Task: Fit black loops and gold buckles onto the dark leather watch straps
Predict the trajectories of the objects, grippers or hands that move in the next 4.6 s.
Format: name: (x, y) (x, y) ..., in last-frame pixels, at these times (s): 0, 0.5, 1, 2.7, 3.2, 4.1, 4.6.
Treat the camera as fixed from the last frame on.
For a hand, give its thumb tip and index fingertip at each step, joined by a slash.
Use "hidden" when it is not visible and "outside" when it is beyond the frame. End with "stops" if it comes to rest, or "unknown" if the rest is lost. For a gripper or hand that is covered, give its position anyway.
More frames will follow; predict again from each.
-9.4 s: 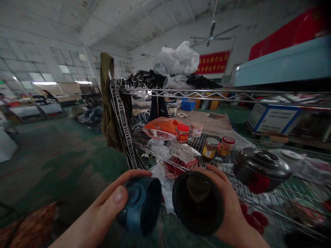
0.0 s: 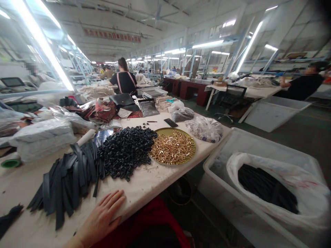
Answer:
round tray of gold buckles: (172, 147) (172, 147) (174, 148) hidden (170, 153) stops
dark leather watch strap: hidden hidden hidden (66, 167) (118, 196) (109, 215) (119, 191)
left hand: (117, 214)/(126, 198) (116, 215)/(125, 198) (113, 215)/(124, 197) (77, 170)/(75, 172) (114, 195)/(120, 190) (111, 198)/(113, 196) (116, 194)/(119, 200)

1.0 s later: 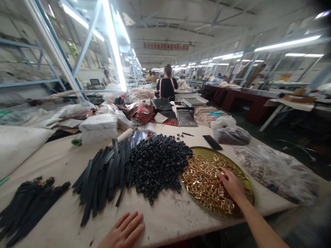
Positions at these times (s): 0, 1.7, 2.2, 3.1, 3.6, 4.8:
round tray of gold buckles: (216, 181) hidden (211, 189) stops
dark leather watch strap: hidden (105, 163) (141, 231) outside (143, 221) (151, 218)
small black loop: hidden hidden hidden (157, 202) (154, 213) hidden
left hand: (129, 245)/(145, 227) (112, 169)/(110, 170) (138, 227)/(144, 221) (133, 228)/(136, 223) (139, 225)/(140, 234) (148, 224)/(150, 231)

